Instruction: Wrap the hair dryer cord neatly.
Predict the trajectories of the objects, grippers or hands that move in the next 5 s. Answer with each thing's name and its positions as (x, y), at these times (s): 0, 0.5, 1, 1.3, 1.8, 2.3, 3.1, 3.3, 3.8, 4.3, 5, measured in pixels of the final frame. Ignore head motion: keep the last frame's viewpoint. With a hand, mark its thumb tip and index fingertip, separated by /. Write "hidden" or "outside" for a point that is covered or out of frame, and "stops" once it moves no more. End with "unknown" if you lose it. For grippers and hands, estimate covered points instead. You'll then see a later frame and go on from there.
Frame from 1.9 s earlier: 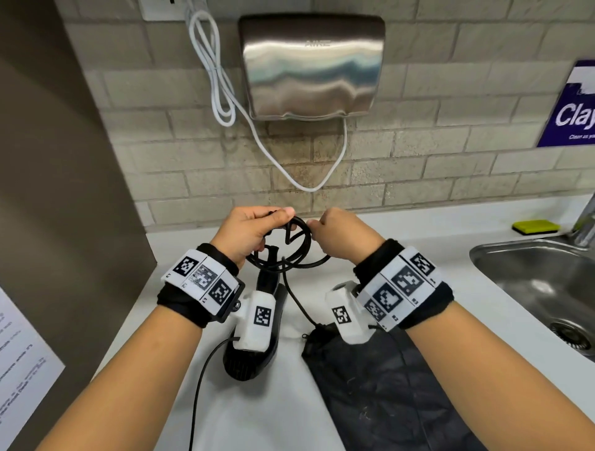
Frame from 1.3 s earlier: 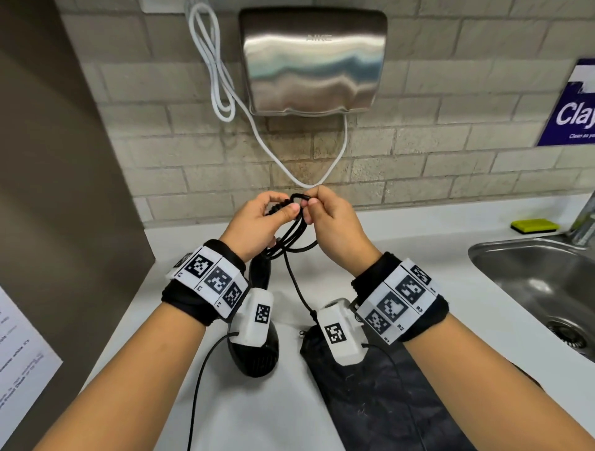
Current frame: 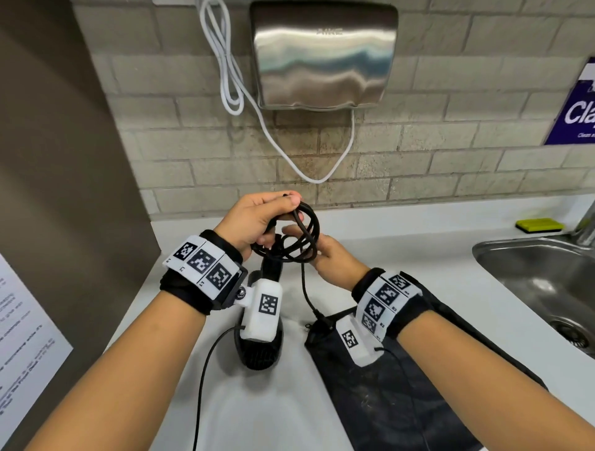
left hand: (294, 198)/(303, 200) (294, 200)/(303, 203) (301, 208)/(310, 203) (297, 206)/(305, 204) (302, 205)/(307, 207) (313, 203)/(319, 194) (296, 202)/(302, 194) (285, 195)/(288, 196) (276, 183)/(285, 192) (297, 189)/(309, 197) (285, 186)/(296, 183)
right hand: (303, 252)/(280, 228) (351, 183)/(328, 172) (329, 201)/(313, 196) (333, 197)/(327, 200) (321, 184)/(326, 190) (328, 182)/(324, 189) (326, 297)/(321, 301) (331, 262)/(326, 265) (325, 207)/(327, 210) (306, 212)/(302, 177) (366, 261)/(363, 264)

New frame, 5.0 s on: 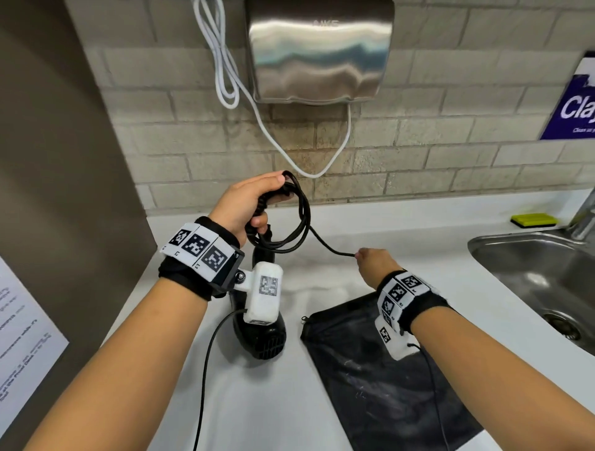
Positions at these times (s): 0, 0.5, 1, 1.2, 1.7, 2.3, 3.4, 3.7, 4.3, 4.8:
left hand: (280, 179)/(291, 176) (272, 180)/(289, 174) (260, 180)/(278, 181) (267, 180)/(280, 186) (276, 193)/(279, 188) (274, 197)/(283, 194) (269, 181)/(277, 175) (260, 172)/(270, 174) (284, 180)/(295, 172) (278, 178)/(288, 175)
right hand: (362, 255)/(359, 258) (274, 189)/(277, 182) (270, 206)/(276, 199) (266, 207)/(274, 189) (290, 216)/(283, 213) (300, 182)/(294, 186) (335, 259)/(334, 262) (322, 205)/(326, 203) (289, 208)/(281, 183) (336, 241)/(323, 238)

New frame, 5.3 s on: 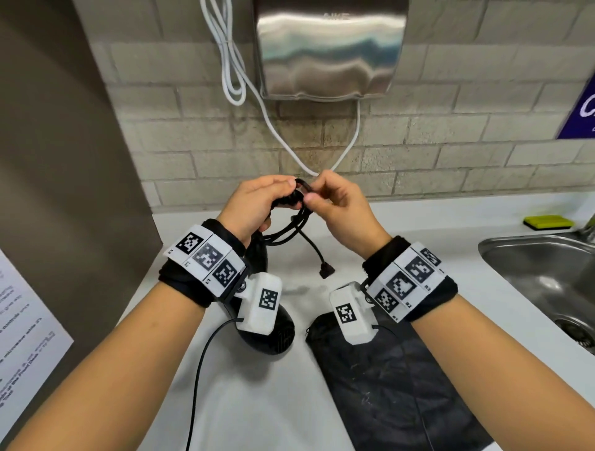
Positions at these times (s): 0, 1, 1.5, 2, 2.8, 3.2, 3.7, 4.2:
left hand: (293, 181)/(303, 181) (300, 196)/(302, 197) (308, 198)/(305, 187) (284, 181)/(287, 170) (281, 173)/(285, 166) (291, 185)/(298, 168) (273, 176)/(285, 175) (303, 200)/(303, 180)
right hand: (300, 198)/(311, 200) (325, 178)/(317, 185) (326, 162)/(314, 166) (326, 218)/(324, 222) (296, 211)/(292, 199) (295, 204)/(288, 173) (327, 223)/(313, 227) (307, 222)/(300, 219)

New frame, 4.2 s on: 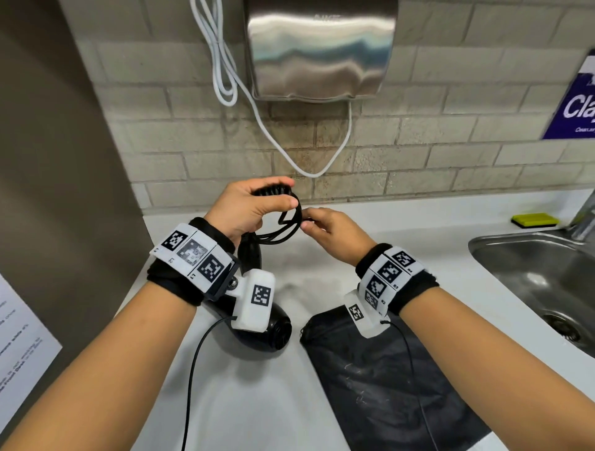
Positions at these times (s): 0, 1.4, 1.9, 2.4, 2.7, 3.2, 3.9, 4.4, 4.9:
black hair dryer with power cord: (264, 335) (264, 332) (257, 330) (260, 333) (247, 328) (262, 338) (264, 331) (267, 334) (261, 326)
left hand: (296, 201)/(295, 181) (288, 189)/(292, 179) (275, 183)/(276, 170) (276, 175)/(282, 170) (291, 185)/(300, 181) (289, 185)/(296, 182) (288, 187)/(287, 182) (291, 193)/(294, 188) (288, 196)/(291, 193)
right hand: (300, 223)/(293, 220) (308, 177)/(310, 189) (329, 227)/(324, 233) (279, 207)/(286, 197) (296, 201)/(281, 174) (298, 227)/(305, 232) (277, 207)/(291, 198) (287, 217)/(288, 226) (307, 181)/(307, 201)

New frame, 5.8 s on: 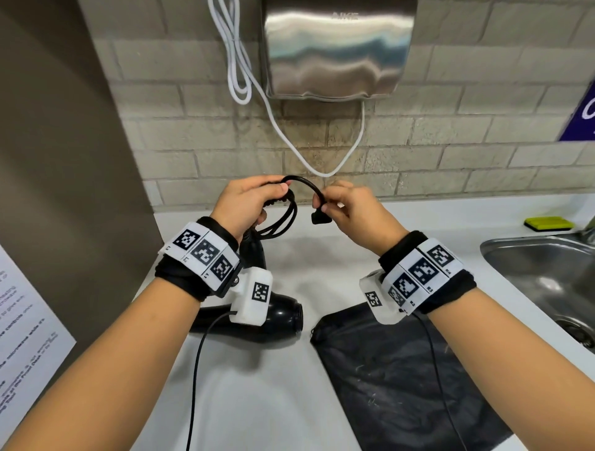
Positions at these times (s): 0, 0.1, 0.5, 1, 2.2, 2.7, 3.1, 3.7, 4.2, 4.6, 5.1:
black hair dryer with power cord: (268, 324) (267, 323) (267, 327) (270, 332) (277, 328) (274, 327) (274, 326) (272, 332) (258, 339) (275, 328) (280, 322)
left hand: (283, 186)/(290, 178) (282, 187)/(289, 178) (286, 181)/(292, 173) (292, 178)/(305, 171) (310, 193)/(308, 190) (299, 202)/(301, 197) (319, 217)/(317, 214) (304, 191)/(305, 188) (311, 185)/(314, 185) (312, 203)/(309, 183) (293, 195)/(302, 180)
right hand: (324, 202)/(312, 205) (321, 205)/(311, 206) (298, 211)/(298, 207) (299, 205)/(300, 171) (319, 187)/(327, 189) (320, 194)/(316, 196) (327, 191)/(321, 194) (306, 222)/(309, 210) (293, 217)/(308, 191) (303, 217)/(297, 180) (315, 208)/(307, 173)

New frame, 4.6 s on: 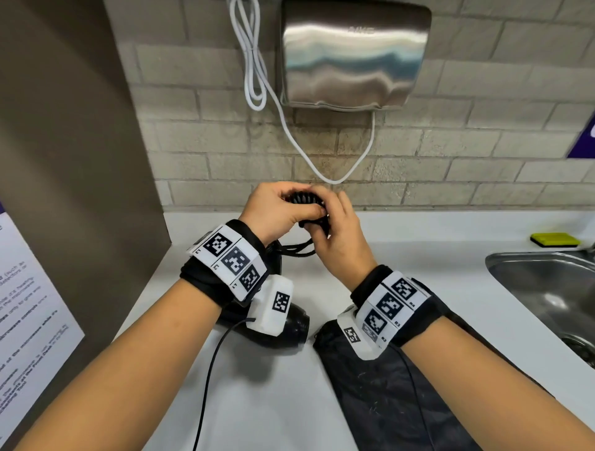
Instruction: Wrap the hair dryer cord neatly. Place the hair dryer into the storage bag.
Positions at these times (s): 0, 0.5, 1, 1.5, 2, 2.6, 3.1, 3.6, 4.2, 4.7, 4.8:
black hair dryer with power cord: (282, 330) (287, 324) (282, 330) (231, 305) (172, 303) (180, 308) (182, 310) (170, 307) (175, 307) (185, 306) (185, 306)
black drawstring storage bag: (409, 384) (409, 384) (409, 384) (409, 384) (409, 384) (409, 384) (409, 384) (409, 384) (420, 389) (428, 397) (441, 390)
left hand: (323, 209)/(320, 189) (305, 200)/(314, 186) (308, 297)/(295, 267) (253, 309)/(256, 297) (221, 308)/(224, 305) (278, 331)/(278, 301) (262, 334)/(271, 332) (239, 334)/(241, 335) (260, 320)/(256, 315) (350, 318)/(342, 312) (352, 300)/(345, 303)
right hand: (313, 222)/(308, 186) (324, 214)/(318, 179) (338, 215)/(336, 184) (339, 260)/(345, 241) (302, 347)/(321, 332) (280, 343)/(298, 342) (292, 355)/(296, 338) (279, 354)/(281, 353) (339, 327)/(338, 312) (356, 307)/(352, 305) (365, 301)/(364, 296)

